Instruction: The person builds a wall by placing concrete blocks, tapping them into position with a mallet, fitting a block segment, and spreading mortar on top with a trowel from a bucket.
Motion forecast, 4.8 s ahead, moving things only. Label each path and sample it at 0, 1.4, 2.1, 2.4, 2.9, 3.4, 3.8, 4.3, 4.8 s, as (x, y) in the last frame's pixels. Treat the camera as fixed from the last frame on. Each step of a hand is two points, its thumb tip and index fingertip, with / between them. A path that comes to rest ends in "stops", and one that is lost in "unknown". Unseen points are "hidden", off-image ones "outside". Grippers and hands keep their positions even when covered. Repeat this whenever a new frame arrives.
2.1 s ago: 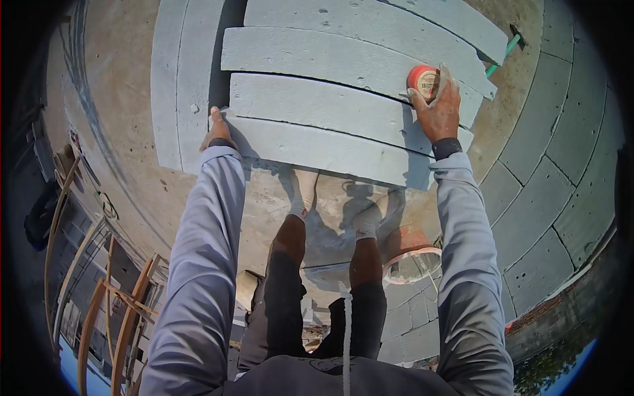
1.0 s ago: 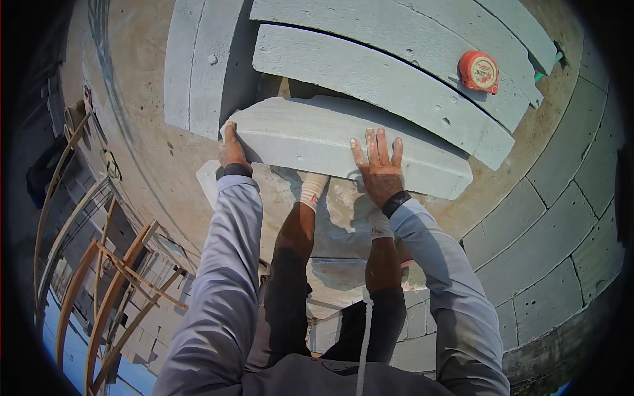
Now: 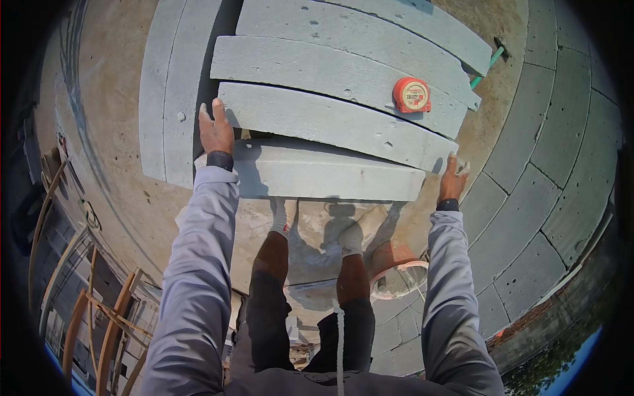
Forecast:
long gray concrete block: (342, 120) (439, 155) (436, 212) (424, 208) (525, 243) hidden hidden hidden (566, 364)
left hand: (219, 100)/(203, 105) (333, 192)/(291, 188) (306, 199)/(318, 184) (345, 174)/(355, 166) (386, 187)/(403, 175) outside/(423, 349) outside unknown
right hand: (451, 154)/(466, 159) (473, 162)/(493, 140) (485, 221)/(521, 182) (483, 228)/(516, 184) unknown

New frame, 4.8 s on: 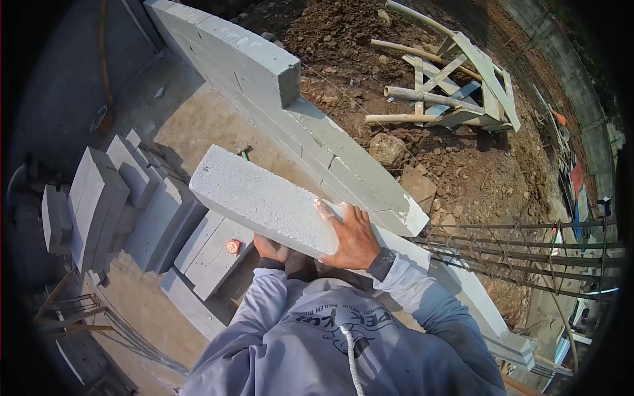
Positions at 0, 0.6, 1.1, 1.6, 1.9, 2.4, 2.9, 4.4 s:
long gray concrete block: (297, 216) (282, 162) (274, 134) (249, 117) (211, 13) (190, 23) (276, 146) (340, 123)
left hand: (276, 228)/(273, 216) (260, 182)/(277, 177) (238, 149)/(258, 142) (273, 157)/(262, 145) (208, 87)/(200, 69) (154, 106)/(180, 85) (252, 176)/(270, 176) (321, 143)/(327, 151)
right hand: (328, 254)/(321, 202) (305, 190)/(305, 140) (297, 161)/(298, 110) (273, 144)/(273, 90) (224, 26)/outside (215, 64)/outside (292, 157)/(284, 116) (357, 146)/(357, 103)

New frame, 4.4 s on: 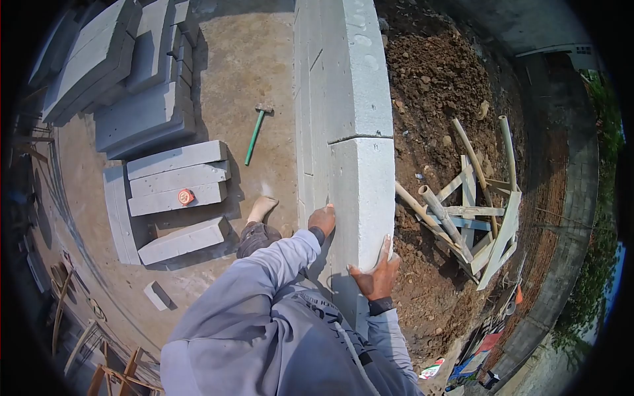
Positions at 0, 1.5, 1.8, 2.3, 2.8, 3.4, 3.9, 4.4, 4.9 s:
long gray concrete block: (363, 218) (353, 212) (357, 206) (349, 216) (340, 236) (326, 239) (317, 231) (319, 242) (325, 244)
left hand: (331, 206)/(329, 213) (327, 185)/(325, 186) (366, 136)/(342, 129) (360, 132)/(344, 131) (356, 121)/(347, 120) (359, 123)/(342, 121) (359, 125)/(347, 131) (358, 120)/(352, 125) (345, 105)/(342, 109)
right hand: (353, 270)/(393, 238) (353, 268)/(389, 238) (353, 267)/(389, 238) (352, 265)/(390, 240) (342, 340)/(365, 349) (331, 311)/(351, 312) (329, 310)/(346, 311) (330, 301)/(342, 299) (332, 303)/(349, 302)

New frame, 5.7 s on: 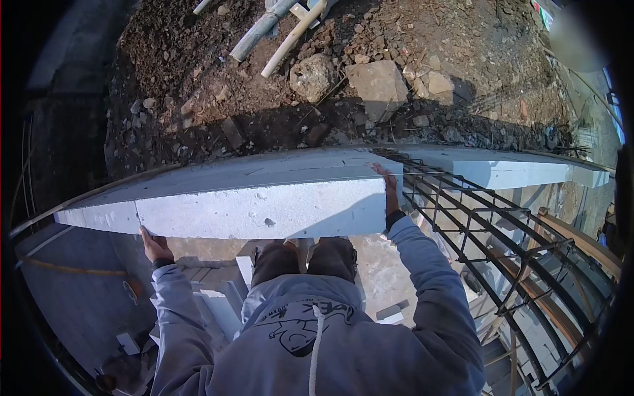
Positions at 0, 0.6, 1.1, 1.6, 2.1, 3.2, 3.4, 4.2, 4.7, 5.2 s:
long gray concrete block: (263, 208) (263, 181) (256, 187) (256, 187) (250, 186) stops
green-handled mallet: (235, 217) (235, 217) (235, 217) (235, 217) (235, 217) (237, 233) (275, 242) (381, 298) (301, 315) (210, 240)
left hand: (140, 228)/(146, 224) (141, 222)/(149, 217) (142, 217)/(159, 217) (156, 233)/(168, 225) (250, 284)/(257, 283) (202, 266)/(207, 263) (144, 260)/(143, 255) (153, 219)/(140, 205) stops
right hand: (366, 193)/(370, 168) (360, 198)/(375, 175) (337, 236)/(363, 224) (321, 258)/(338, 243) (288, 239)/(293, 222) (248, 236)/(254, 229) (289, 255)/(299, 249) (367, 327)/(370, 330) (294, 319)/(307, 306) (232, 263)/(243, 248)

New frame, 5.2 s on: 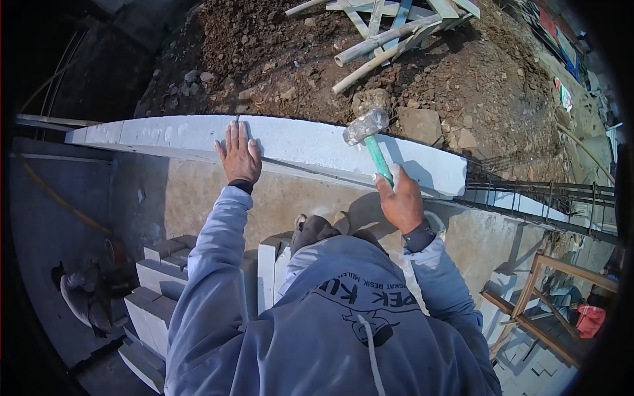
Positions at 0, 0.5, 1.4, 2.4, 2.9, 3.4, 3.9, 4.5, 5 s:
green-handled mallet: (374, 148) (334, 157) (307, 162) (395, 196) (387, 196) (392, 195) (386, 194) (386, 189) (393, 196)
left hand: (251, 142)/(241, 123) (250, 142)/(241, 124) (254, 145)/(244, 125) (363, 182)/(370, 153) (358, 179)/(367, 155) (361, 175)/(369, 153) (361, 174)/(367, 151) (365, 175)/(367, 151) (343, 152)/(311, 126)
right hand: (379, 177)/(389, 169) (347, 181)/(359, 165) (327, 172)/(335, 168) (412, 184)/(413, 187) (410, 185)/(412, 186) (419, 178)/(419, 178) (416, 183)/(414, 179) (406, 189)/(409, 189) (403, 190)/(405, 191)

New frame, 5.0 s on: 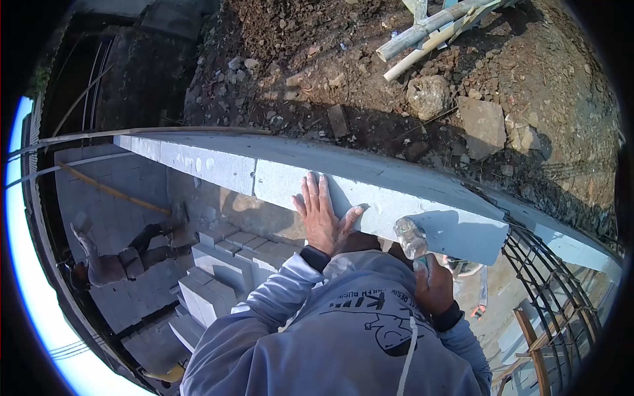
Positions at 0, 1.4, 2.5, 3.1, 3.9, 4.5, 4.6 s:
green-handled mallet: (417, 252) (404, 235) (306, 208) (309, 209) (359, 223) (397, 231) (401, 227)
left hand: (363, 211)/(328, 180) (293, 193)/(261, 191) (253, 187)/(266, 197) (253, 185)/(267, 199) (251, 185)/(258, 184) (253, 186)/(253, 185) (251, 184)/(253, 184)
right hand: (417, 266)/(422, 264) (408, 249)/(414, 250) (307, 220)/(321, 216) (310, 222)/(323, 220) (361, 239)/(377, 240) (402, 252)/(408, 252) (406, 248)/(412, 248)

